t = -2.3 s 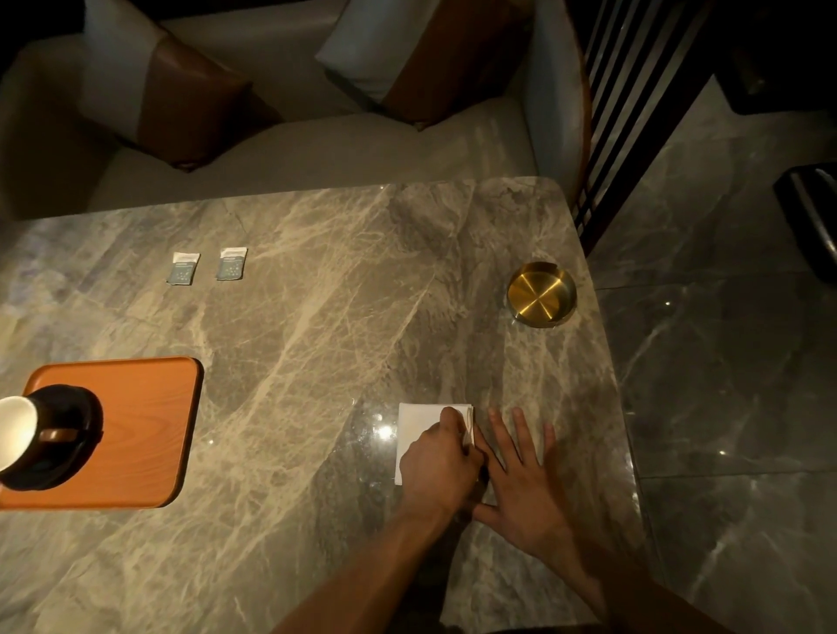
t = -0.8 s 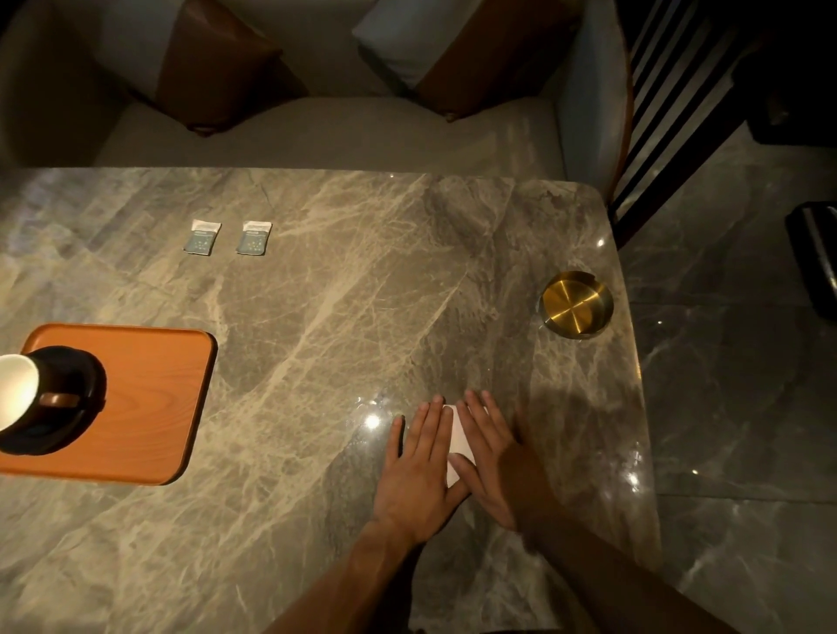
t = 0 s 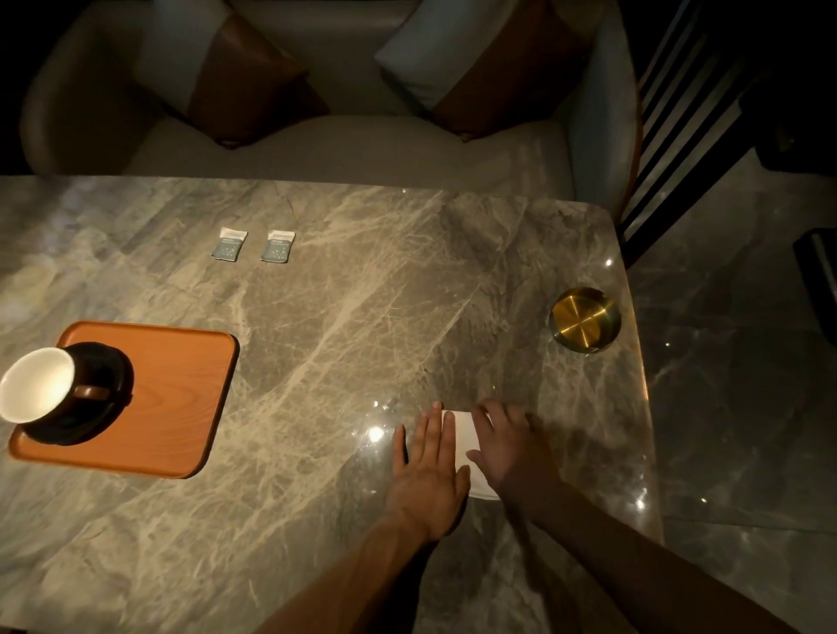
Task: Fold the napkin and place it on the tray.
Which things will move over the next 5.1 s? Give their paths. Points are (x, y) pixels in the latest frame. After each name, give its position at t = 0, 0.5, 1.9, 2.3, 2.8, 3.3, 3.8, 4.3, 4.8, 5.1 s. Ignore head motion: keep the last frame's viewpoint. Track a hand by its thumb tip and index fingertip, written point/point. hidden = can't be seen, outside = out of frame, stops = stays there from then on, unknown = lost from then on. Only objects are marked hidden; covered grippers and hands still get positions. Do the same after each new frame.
white folded napkin: (464, 454) (472, 468) (240, 444) (194, 443) (152, 429) (169, 431) (183, 427) (170, 428) stops
left hand: (463, 462)/(437, 411) (468, 479)/(430, 461) (193, 452)/(205, 419) (147, 447)/(166, 421) (108, 437)/(121, 418) (135, 433)/(147, 414) (153, 434)/(161, 414) (135, 457)/(147, 417) (141, 465)/(155, 431) (130, 461)/(145, 434)
right hand: (467, 457)/(477, 410) (474, 468)/(479, 450) (244, 455)/(264, 431) (190, 450)/(216, 426) (168, 447)/(177, 415) (179, 446)/(199, 419) (185, 447)/(214, 413) (155, 463)/(200, 412) (159, 461)/(212, 418) (162, 465)/(206, 424)

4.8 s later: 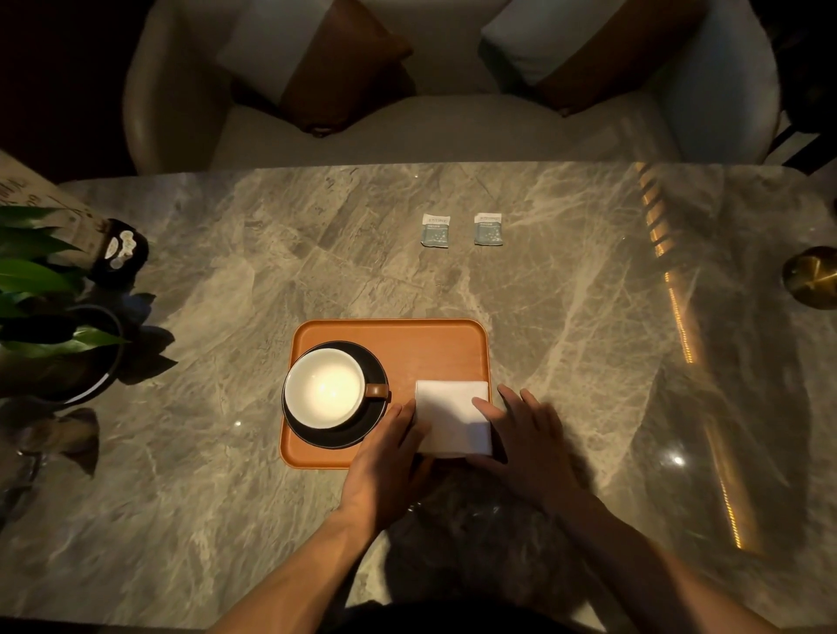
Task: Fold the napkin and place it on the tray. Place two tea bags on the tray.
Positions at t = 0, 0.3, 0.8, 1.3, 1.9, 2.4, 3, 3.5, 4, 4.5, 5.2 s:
grey and white tea bag: (435, 231) (435, 231) (435, 231) (435, 231) (435, 231) (435, 231) (435, 230) (437, 231) (431, 231) (414, 252) (407, 290)
grey and white tea bag: (488, 229) (488, 229) (488, 229) (488, 229) (488, 229) (488, 229) (488, 228) (489, 233) (494, 239) (499, 255) (491, 299)
left hand: (425, 461)/(420, 426) (425, 457)/(419, 430) (425, 458)/(421, 432) (424, 460)/(420, 438) (428, 406)/(426, 386) (409, 272)/(405, 257) (431, 233)/(423, 206) (448, 238)/(435, 220) (429, 234)/(426, 219) (412, 251)/(408, 242) (403, 287)/(400, 279)
right hand: (469, 452)/(482, 406) (472, 456)/(479, 413) (476, 464)/(476, 424) (478, 464)/(477, 436) (491, 406)/(492, 378) (528, 266)/(528, 254) (490, 229)/(493, 202) (484, 233)/(493, 215) (495, 235)/(497, 226) (502, 251)/(503, 248) (492, 294)/(493, 290)

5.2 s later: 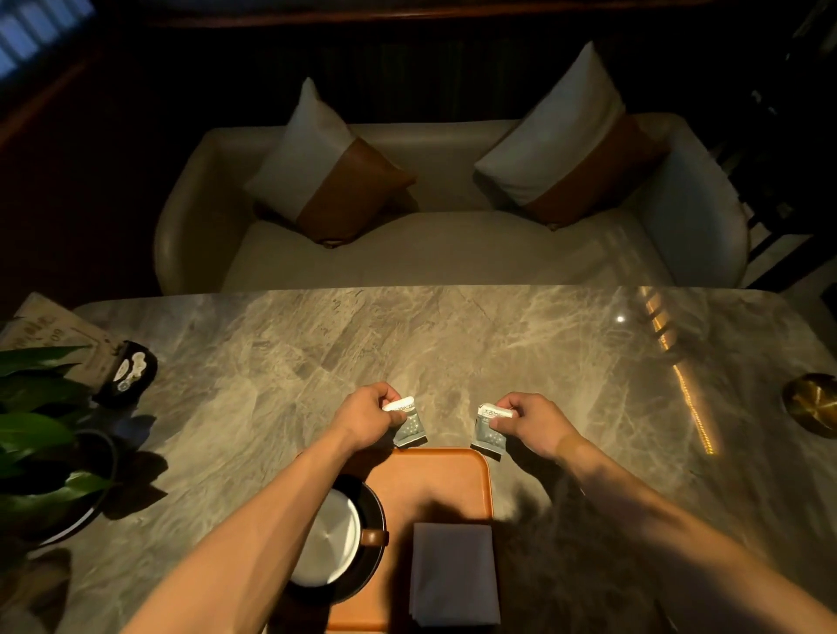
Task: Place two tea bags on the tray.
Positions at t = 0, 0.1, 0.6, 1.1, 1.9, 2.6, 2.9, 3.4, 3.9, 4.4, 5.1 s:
grey and white tea bag: (407, 421) (405, 432) (414, 470) (426, 478) (429, 476) stops
grey and white tea bag: (492, 429) (489, 443) (470, 477) (463, 479) stops
left hand: (403, 417)/(400, 410) (401, 427)/(399, 418) (414, 465)/(413, 454) (417, 467)/(425, 460) (422, 466)/(419, 450) (427, 488)/(420, 457) stops
right hand: (492, 425)/(493, 420) (490, 437)/(490, 433) (467, 466)/(466, 461) (465, 467)/(466, 454) (456, 477)/(475, 459) (454, 505)/(474, 465) (461, 508)/(473, 466) (463, 509)/(472, 469) (466, 510)/(474, 468) (468, 507)/(471, 467) (460, 487)/(471, 466)

